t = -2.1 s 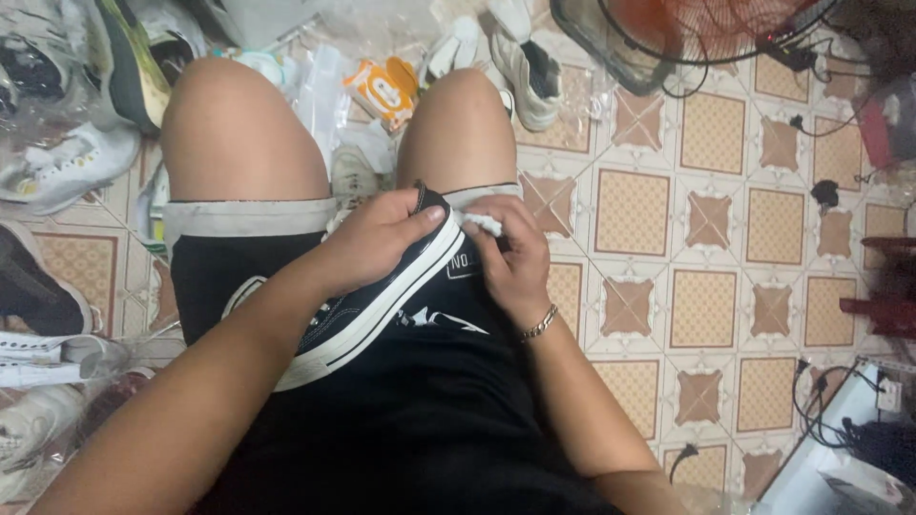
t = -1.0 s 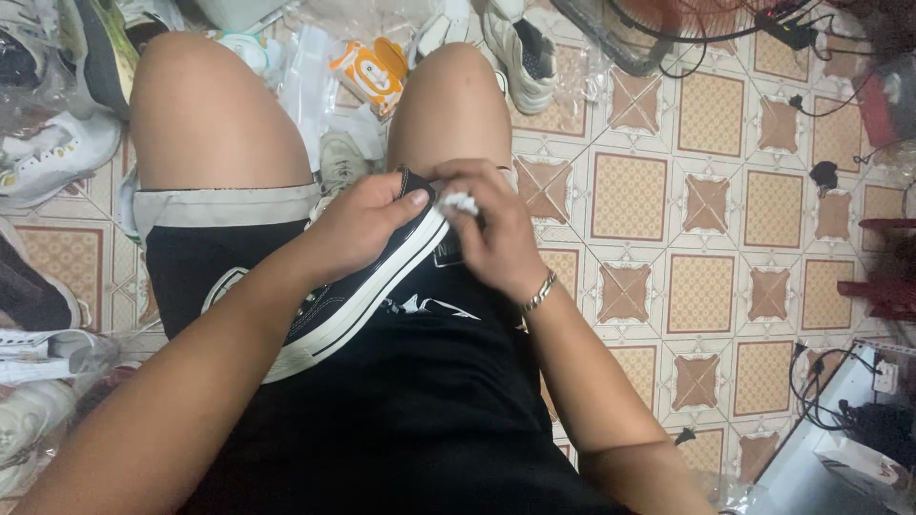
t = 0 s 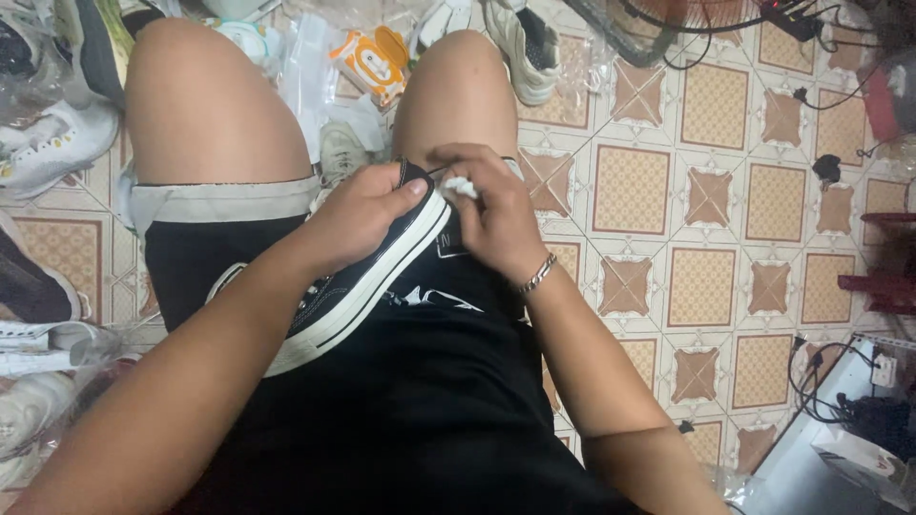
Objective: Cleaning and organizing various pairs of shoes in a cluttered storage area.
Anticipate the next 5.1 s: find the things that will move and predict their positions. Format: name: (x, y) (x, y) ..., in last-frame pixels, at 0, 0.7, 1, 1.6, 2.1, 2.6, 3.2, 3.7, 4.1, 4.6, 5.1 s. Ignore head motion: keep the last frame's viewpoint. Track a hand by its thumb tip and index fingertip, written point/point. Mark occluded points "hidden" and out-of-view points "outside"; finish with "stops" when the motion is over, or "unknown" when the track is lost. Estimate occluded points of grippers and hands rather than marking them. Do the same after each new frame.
crumpled white wipe: (458, 186) (440, 218) (431, 232) (422, 233) (420, 224) (426, 231) (412, 242) (427, 230) (402, 269) (406, 263) (409, 258)
left hand: (424, 186)/(441, 200) (417, 183)/(436, 191) (416, 176)/(433, 192) (418, 176)/(435, 186) (414, 168)/(429, 185) (415, 167)/(420, 189) (412, 163)/(419, 189) (412, 164)/(422, 186) (409, 161)/(427, 182) (408, 159)/(421, 180) (405, 159)/(419, 181)
right hand: (456, 191)/(444, 178) (445, 217)/(430, 207) (438, 230)/(422, 220) (432, 233)/(416, 219) (430, 227)/(408, 210) (430, 227)/(416, 216) (410, 238)/(404, 230) (424, 228)/(417, 215) (413, 265)/(392, 256) (417, 266)/(396, 250) (417, 257)/(401, 246)

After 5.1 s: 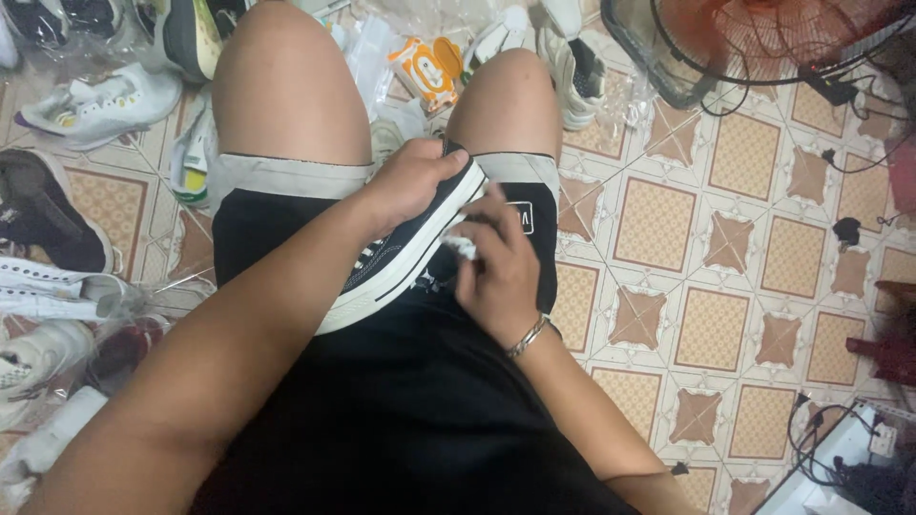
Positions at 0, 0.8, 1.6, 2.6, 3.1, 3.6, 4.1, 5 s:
black canvas sneaker with white sole: (402, 249) (403, 250) (406, 248) (405, 244) (403, 244) (400, 243) (394, 241) (430, 246)
crumpled white wipe: (461, 246) (442, 254) (428, 270) (427, 260) (414, 270) (425, 267) (413, 282) (586, 224)
left hand: (463, 154)/(471, 177) (464, 152)/(468, 175) (466, 157)/(462, 184) (466, 152)/(453, 177) (462, 154)/(463, 178) (461, 147)/(456, 171) (453, 140)/(451, 165) (521, 171)/(525, 182)
right hand: (467, 246)/(458, 233) (452, 256)/(430, 242) (433, 275)/(420, 258) (432, 266)/(419, 246) (425, 274)/(404, 259) (429, 265)/(413, 253) (426, 282)/(400, 269) (591, 218)/(569, 211)

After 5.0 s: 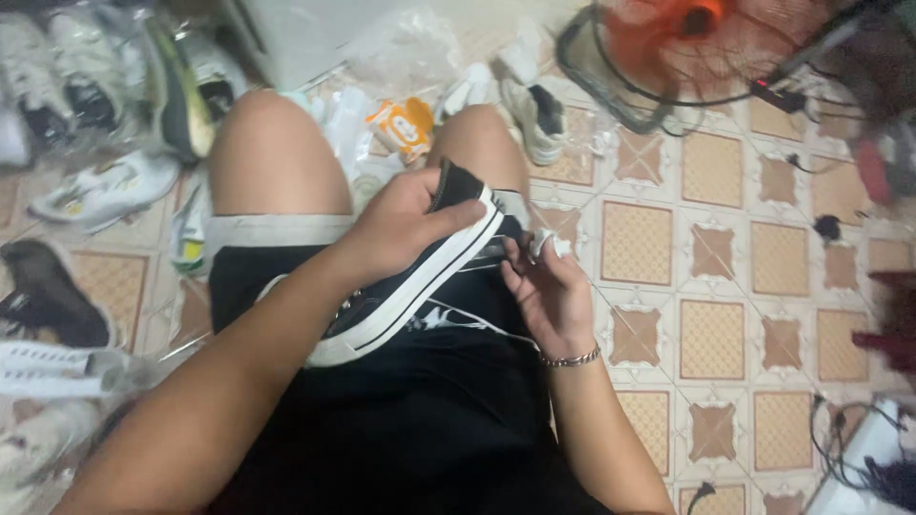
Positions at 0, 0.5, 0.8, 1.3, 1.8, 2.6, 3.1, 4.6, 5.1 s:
black canvas sneaker with white sole: (401, 279) (512, 236) (448, 248) (474, 255) (475, 225) (473, 232) (477, 223) (470, 229) (475, 221)
crumpled white wipe: (548, 246) (639, 266) (560, 271) (519, 305) (484, 305) (504, 282) (471, 319) (487, 282) (461, 305)
left hand: (474, 204)/(481, 213) (424, 270)/(465, 214) (356, 241)/(378, 216) (435, 294)/(397, 303) (439, 246)/(428, 268) (445, 243)/(446, 271) (443, 245)/(436, 270) (425, 247)/(427, 272) (418, 250)/(423, 272)
right hand: (552, 240)/(532, 236) (642, 266)/(625, 254) (544, 270)/(542, 261) (493, 295)/(501, 283) (479, 294)/(467, 282) (502, 271)/(491, 264) (482, 310)/(458, 294) (496, 279)/(479, 263) (471, 298)/(454, 279)

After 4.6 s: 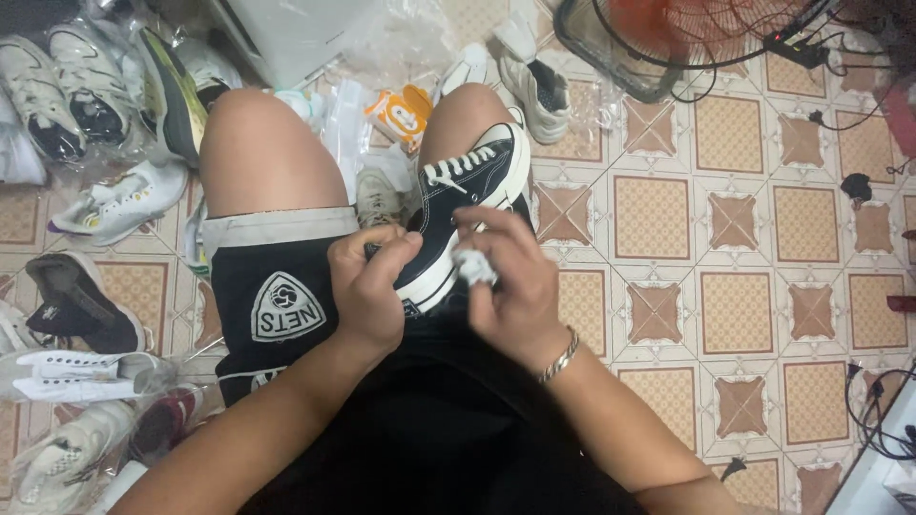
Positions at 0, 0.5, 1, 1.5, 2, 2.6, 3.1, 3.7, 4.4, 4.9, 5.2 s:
black canvas sneaker with white sole: (455, 215) (461, 206) (427, 249) (397, 275) (391, 275) (388, 275) (398, 270) (406, 289) (414, 282) (390, 289) (389, 288)
crumpled white wipe: (474, 266) (447, 291) (516, 234) (511, 229) (459, 218) (422, 204) (514, 219) (517, 229) (499, 234) (497, 241) (485, 259)
left hand: (411, 237)/(416, 261) (405, 240)/(413, 262) (371, 276)/(370, 274) (350, 353)/(307, 361) (353, 343)/(322, 352) (351, 344)/(325, 352) (350, 352)/(323, 346) (445, 285)/(416, 226) (446, 279)/(420, 222) (430, 258)/(427, 236) (428, 253)/(426, 243)
right hand: (483, 262)/(463, 247) (459, 283)/(438, 265) (515, 227)/(513, 212) (494, 223)/(499, 218) (478, 228)/(460, 214) (430, 207)/(430, 196) (507, 229)/(498, 220) (501, 233)/(498, 226) (499, 240)/(482, 230) (494, 240)/(482, 232) (490, 255)/(474, 244)

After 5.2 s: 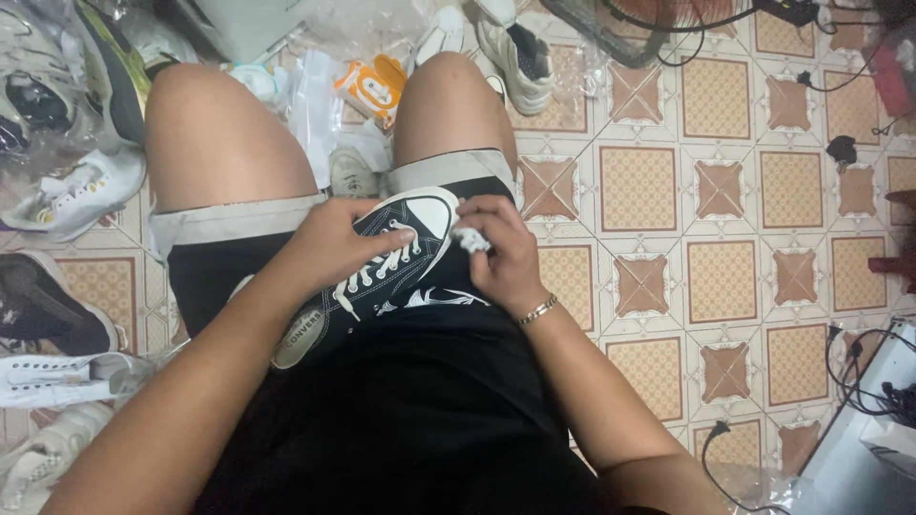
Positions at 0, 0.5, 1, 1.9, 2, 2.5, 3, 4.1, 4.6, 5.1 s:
black canvas sneaker with white sole: (369, 275) (364, 270) (433, 237) (365, 159) (387, 153) (563, 70) (469, 97) (437, 31) hidden hidden
black canvas sneaker with white sole: hidden hidden hidden (492, 107) (492, 107) (492, 107) (492, 107) (433, 195) (357, 256) (353, 261)
crumpled white wipe: (471, 240) (454, 262) (572, 229) (428, 264) (433, 262) (549, 115) (491, 140) (546, 129) (528, 149) (454, 155)
left hand: (410, 236)/(408, 225) (406, 234)/(395, 234) (442, 261)/(411, 205) (373, 136)/(343, 95) (388, 124)/(363, 95) (346, 98)/(332, 86) (390, 178)/(386, 155) (451, 159)/(445, 136) (409, 145)/(400, 180) (392, 155)/(403, 183)
right hand: (477, 236)/(459, 225) (465, 254)/(446, 246) (545, 221)/(544, 211) (415, 278)/(412, 258) (416, 284)/(409, 272) (535, 118)/(533, 119) (479, 139)/(481, 136) (533, 159)/(524, 162) (507, 160)/(505, 149) (452, 161)/(446, 147)

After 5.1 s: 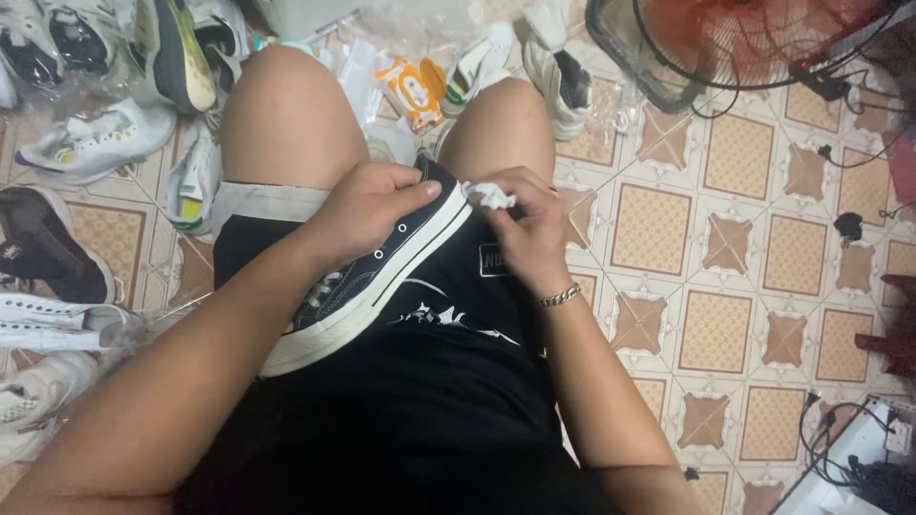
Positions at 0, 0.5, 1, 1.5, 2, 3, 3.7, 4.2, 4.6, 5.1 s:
black canvas sneaker with white sole: (372, 275) (368, 273) (369, 269) (372, 274) (372, 267) (375, 259) (374, 260) (377, 264) (371, 254) (370, 243)
crumpled white wipe: (490, 196) (465, 196) (468, 183) (464, 215) (465, 221) (441, 232) (402, 280) (416, 270) (420, 254) (426, 249)
left hand: (435, 189)/(439, 214) (429, 184)/(440, 207) (429, 183)/(442, 204) (434, 185)/(435, 211) (430, 183)/(437, 206) (426, 175)/(435, 200) (425, 173)/(428, 200) (429, 174)/(432, 201) (426, 169)/(434, 192) (307, 339)/(311, 274)
right hand: (487, 201)/(483, 188) (467, 200)/(456, 188) (470, 192)/(462, 177) (469, 211)/(457, 199) (473, 227)/(455, 210) (460, 240)/(443, 217) (418, 272)/(399, 263) (426, 265)/(404, 259) (433, 252)/(409, 244) (436, 248)/(415, 235)

